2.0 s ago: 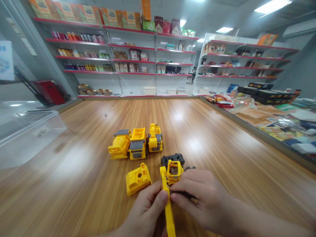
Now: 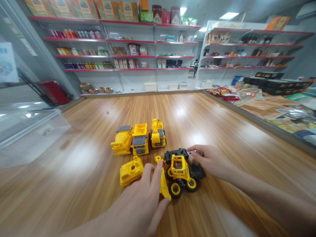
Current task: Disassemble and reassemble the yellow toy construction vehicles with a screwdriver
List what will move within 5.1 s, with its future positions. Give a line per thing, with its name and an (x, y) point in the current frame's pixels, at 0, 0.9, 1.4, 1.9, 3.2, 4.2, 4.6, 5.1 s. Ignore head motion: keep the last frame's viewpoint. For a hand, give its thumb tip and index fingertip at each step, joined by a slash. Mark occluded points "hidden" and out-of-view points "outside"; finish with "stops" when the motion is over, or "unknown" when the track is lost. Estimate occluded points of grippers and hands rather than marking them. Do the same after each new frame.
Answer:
black screwdriver: (198, 154) (202, 157) (195, 159) (194, 182) (194, 181) (193, 180) (193, 179) (195, 165)
yellow toy body plate: (132, 172) (143, 166) (166, 184) (160, 176) (168, 180) (167, 180) (167, 180) (168, 176)
small yellow toy turret: (134, 167) hidden hidden (159, 171) (173, 172) (174, 172) (172, 172) (176, 165)
left hand: (165, 195)/(164, 168) (135, 179)/(139, 172) (158, 196)/(178, 188) (171, 191)/(165, 174) (165, 192)/(173, 175) (161, 185)/(172, 174) (168, 196)/(170, 180) (169, 197)/(172, 174)
right hand: (193, 152)/(187, 152) (192, 157)/(186, 154) (199, 166)/(185, 158) (193, 200)/(190, 177) (187, 185)/(184, 180) (185, 181)/(184, 174) (183, 180)/(183, 176) (193, 162)/(186, 162)

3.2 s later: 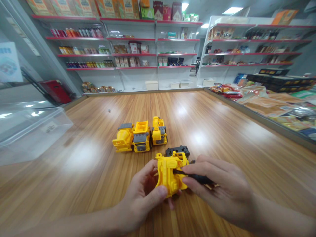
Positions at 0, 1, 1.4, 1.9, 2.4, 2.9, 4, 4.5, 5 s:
black screwdriver: (195, 177) (194, 176) (194, 176) (196, 162) (191, 162) (190, 162) (187, 162) (189, 164) (193, 164)
yellow toy body plate: (168, 176) (168, 176) (167, 176) (169, 172) (166, 170) (166, 169) (161, 165) (162, 165) (164, 168)
small yellow toy turret: (174, 169) (175, 169) (173, 169) (177, 162) (175, 159) (174, 160) (170, 157) (170, 158) (173, 160)
left hand: (166, 188)/(174, 171) (162, 181)/(172, 170) (168, 191)/(171, 176) (170, 193)/(172, 170) (167, 184)/(168, 170) (169, 182)/(167, 170) (161, 173)/(155, 174) (161, 174)/(155, 174) (163, 177)/(157, 178)
right hand: (188, 181)/(185, 176) (186, 177)/(185, 171) (184, 177)/(184, 172) (194, 159)/(187, 159) (190, 165)/(186, 157) (191, 166)/(184, 158) (185, 169)/(178, 157) (188, 168)/(179, 152) (188, 168)/(182, 152)

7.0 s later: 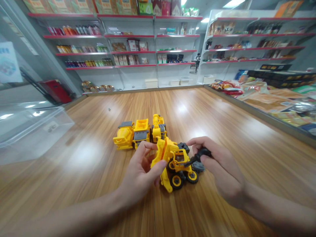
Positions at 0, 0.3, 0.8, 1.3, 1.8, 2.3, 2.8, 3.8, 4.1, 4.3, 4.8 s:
black screwdriver: (199, 156) (203, 155) (201, 165) (201, 165) (202, 164) (202, 162) (204, 163) (193, 152) (193, 156) stops
yellow toy body plate: (162, 153) (169, 152) (174, 153) (174, 155) (174, 154) (175, 152) (176, 157) (167, 146) (165, 147) (164, 147) (166, 150)
small yellow toy turret: (171, 147) hidden hidden hidden hidden hidden hidden (177, 142) (175, 145) (174, 144) (175, 147)
left hand: (165, 161)/(158, 154) (171, 164)/(167, 149) (171, 166)/(173, 148) (172, 166)/(178, 149) (171, 165)/(177, 152) (170, 166)/(176, 148) (172, 172)/(178, 152) (163, 150)/(167, 144) (168, 153)/(166, 148) (167, 153)/(165, 149) (169, 157)/(165, 154)
right hand: (202, 154)/(190, 148) (194, 154)/(187, 147) (182, 164)/(179, 145) (182, 165)/(181, 148) (182, 163)/(181, 148) (183, 160)/(182, 147) (182, 162)/(181, 149) (189, 155)/(183, 148) (186, 158)/(181, 151) (185, 159)/(179, 158) (184, 157)/(187, 171)

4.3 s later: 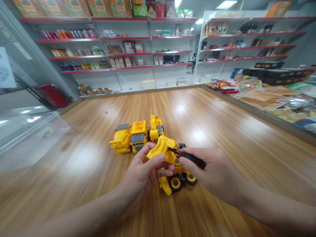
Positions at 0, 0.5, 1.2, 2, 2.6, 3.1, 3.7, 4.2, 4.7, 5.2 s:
black screwdriver: (190, 157) (190, 159) (190, 153) hidden hidden (195, 149) (202, 151) (205, 145) (206, 139) (204, 143)
yellow toy body plate: (161, 149) (163, 152) (165, 151) (178, 140) (179, 142) (175, 140) (174, 142) (178, 144) (168, 136) (167, 136)
small yellow toy turret: (171, 145) (173, 148) (174, 148) hidden hidden hidden hidden (193, 143) (200, 145) (197, 153)
left hand: (165, 155)/(162, 151) (166, 159)/(162, 156) (164, 158)/(160, 156) (176, 154)/(175, 142) (179, 156)/(177, 141) (176, 148)/(174, 141) (177, 152)/(174, 143) (184, 159)/(180, 145) (174, 144)/(170, 136) (174, 143)/(167, 140)
right hand: (182, 160)/(177, 159) (182, 158)/(186, 173) (190, 153)/(185, 141) (188, 147)/(183, 154) (190, 146)/(189, 155) (189, 151)/(188, 154) (185, 158)/(182, 150) (187, 153)/(184, 145) (198, 144)/(201, 145) (194, 147)/(193, 141)

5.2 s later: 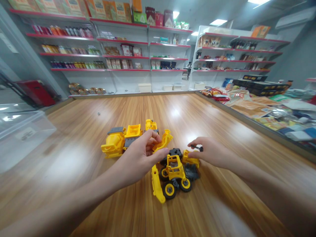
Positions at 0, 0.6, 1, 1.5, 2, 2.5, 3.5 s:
black screwdriver: (198, 148) (203, 153) (213, 169) (210, 157) (204, 166) (220, 171) hidden
long yellow toy boom arm: (157, 182) (157, 182) (157, 182) (157, 182) (157, 182) (158, 189) hidden
yellow toy body plate: (162, 141) (185, 168) (215, 196) (205, 190) (205, 190) (205, 190) (223, 171)
small yellow toy turret: (191, 159) (191, 159) (191, 159) (191, 159) (191, 159) (191, 157) (213, 143)
yellow toy cab with wheels: (175, 172) (175, 172) (175, 172) (175, 172) (175, 172) (176, 172) (203, 155)
black toy chassis: (173, 154) (173, 154) (173, 154) (173, 154) (173, 154) (173, 154) (199, 140)
left hand: (170, 149)/(162, 146) (179, 160)/(181, 168) (166, 186)/(148, 184) (149, 209)/(150, 170) (167, 215)/(167, 152) (169, 212)/(170, 150) (204, 170)/(204, 141)
right hand: (189, 153)/(188, 146) (194, 167)/(197, 169) (216, 185)/(226, 183) (207, 174)/(206, 168) (208, 189)/(183, 154) (208, 172)/(196, 171) (232, 180)/(204, 161)

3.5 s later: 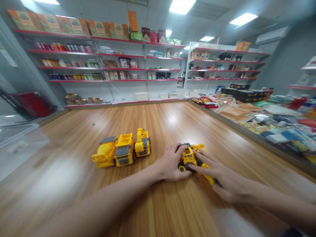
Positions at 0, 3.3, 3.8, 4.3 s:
yellow toy body plate: (208, 175) (243, 147) stops
small yellow toy turret: (198, 148) (229, 134) stops
yellow toy cab with wheels: (188, 160) (224, 136) stops
black toy chassis: (184, 146) (214, 132) stops
left hand: (191, 175)/(191, 147) (205, 219)/(218, 224) (134, 139)/(137, 132) unknown
right hand: (218, 183)/(192, 166) (155, 193)/(156, 205) (177, 222)/(179, 216) (180, 222)/(179, 217)

